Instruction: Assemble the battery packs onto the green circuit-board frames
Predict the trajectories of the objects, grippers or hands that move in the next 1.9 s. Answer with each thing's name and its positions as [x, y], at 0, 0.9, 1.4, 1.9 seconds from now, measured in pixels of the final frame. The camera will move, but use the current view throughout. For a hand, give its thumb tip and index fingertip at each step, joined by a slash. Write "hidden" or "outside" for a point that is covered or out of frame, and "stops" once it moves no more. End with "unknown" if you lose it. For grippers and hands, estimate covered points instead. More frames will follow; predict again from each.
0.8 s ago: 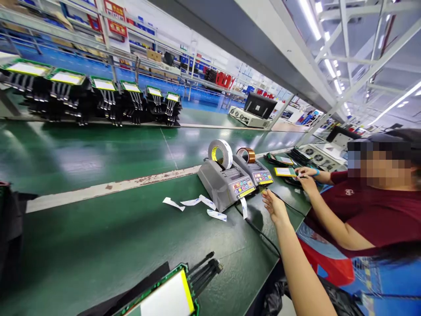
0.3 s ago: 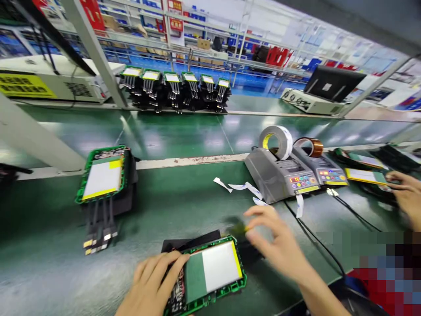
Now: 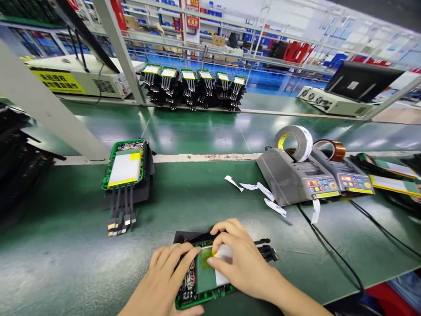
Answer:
right hand: [212, 259]/[215, 255] [212, 252]/[213, 233] [210, 254]/[209, 248] [213, 258]/[211, 246]

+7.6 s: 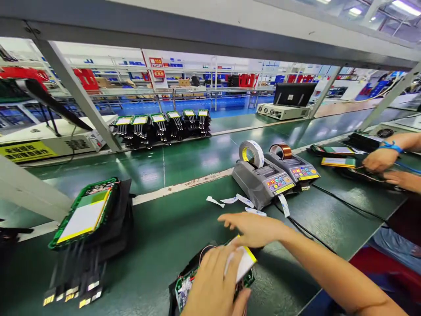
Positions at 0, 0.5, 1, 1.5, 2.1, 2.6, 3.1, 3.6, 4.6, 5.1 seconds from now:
green circuit-board frame with wires: [197, 279] [221, 277] [214, 292] [215, 291] [215, 286] [217, 297] [220, 281] [214, 281] [212, 287] hidden
silver battery pack with yellow edges: [236, 266] [192, 298] outside outside stops
right hand: [233, 246]/[217, 221] [244, 267]/[236, 262] [245, 280]/[241, 283] [242, 281]/[238, 286] [247, 284]/[237, 265] [239, 285]/[244, 292] [243, 275]/[241, 281] [253, 304]/[240, 289] [243, 307]/[248, 293] [265, 243]/[262, 234]

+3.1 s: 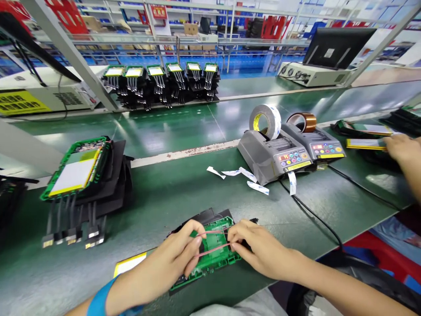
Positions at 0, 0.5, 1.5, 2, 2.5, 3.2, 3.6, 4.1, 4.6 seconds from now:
green circuit-board frame with wires: [210, 248] [205, 245] [203, 249] hidden hidden [202, 250] stops
white double-sided tape strip: [292, 183] [292, 183] [292, 183] [292, 183] [281, 195] [215, 259] [211, 259] [210, 250] [210, 250]
left hand: [204, 242]/[206, 245] [165, 291]/[204, 272] [197, 282]/[205, 274] unknown
right hand: [235, 244]/[232, 248] [241, 269]/[230, 254] [231, 269]/[238, 257] [263, 219]/[261, 210] [286, 200]/[288, 191] [210, 255]/[211, 258] [205, 253]/[206, 248] [206, 229]/[198, 211] [205, 238]/[209, 241]

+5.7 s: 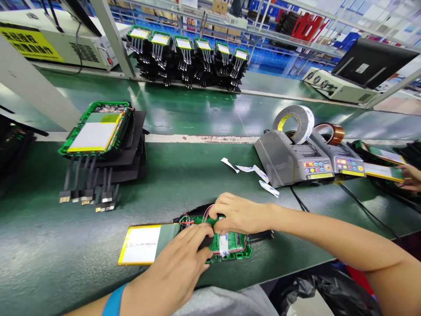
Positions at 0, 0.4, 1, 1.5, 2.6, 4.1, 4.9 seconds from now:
green circuit-board frame with wires: [216, 240] [217, 240] [217, 238] [225, 236] [218, 238] [217, 235] [213, 240]
silver battery pack with yellow edges: [147, 244] [147, 244] [147, 244] [147, 244] [147, 244] [147, 244] [188, 249]
white double-sided tape strip: [224, 242] [225, 244] [230, 248] [257, 191] stops
left hand: [204, 258]/[216, 257] [204, 259]/[215, 259] [205, 258]/[215, 259] [218, 250]/[228, 226] [205, 227]/[218, 220] [178, 249]/[212, 237] unknown
right hand: [218, 233]/[221, 232] [222, 237]/[224, 237] [234, 237]/[238, 242] [257, 206]/[253, 185] [241, 215]/[233, 211] [234, 246]/[225, 218] [215, 265]/[207, 218]

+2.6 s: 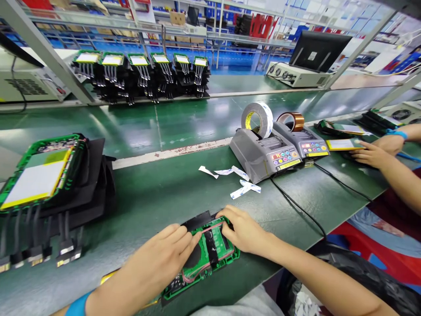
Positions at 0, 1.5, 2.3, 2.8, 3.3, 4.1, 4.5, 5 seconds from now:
green circuit-board frame with wires: [203, 257] [198, 255] [189, 266] [168, 273] [184, 267] [186, 265] [187, 265] [191, 259]
silver battery pack with yellow edges: [112, 279] [112, 279] [144, 288] [175, 296] [208, 262] [209, 250] [209, 248] [206, 252]
left hand: [185, 250]/[200, 237] [156, 286]/[192, 260] unknown
right hand: [225, 223]/[216, 222] [217, 262]/[206, 233] [193, 294]/[181, 242] outside/[178, 252] [218, 282]/[217, 229] [219, 271]/[222, 220] [218, 273]/[222, 220] [218, 282]/[210, 223]

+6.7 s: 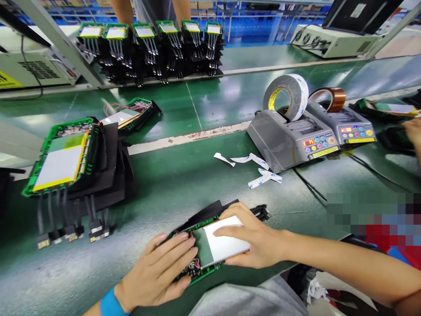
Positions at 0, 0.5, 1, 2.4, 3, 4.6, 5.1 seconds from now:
green circuit-board frame with wires: [204, 250] [202, 252] [202, 251] [212, 244] [211, 245] [201, 235] [216, 213]
silver battery pack with yellow edges: [221, 241] [220, 241] [218, 241] [215, 253] [214, 248] [209, 247] [223, 232]
left hand: [187, 268]/[196, 254] [185, 271]/[200, 264] [184, 266]/[198, 262] [185, 233]/[188, 224] [183, 238]/[194, 235] unknown
right hand: [227, 264]/[217, 235] [227, 265]/[218, 236] [224, 264]/[215, 241] [193, 230]/[193, 232] [202, 232]/[199, 228] [211, 239]/[206, 228] [355, 144]/[346, 151]

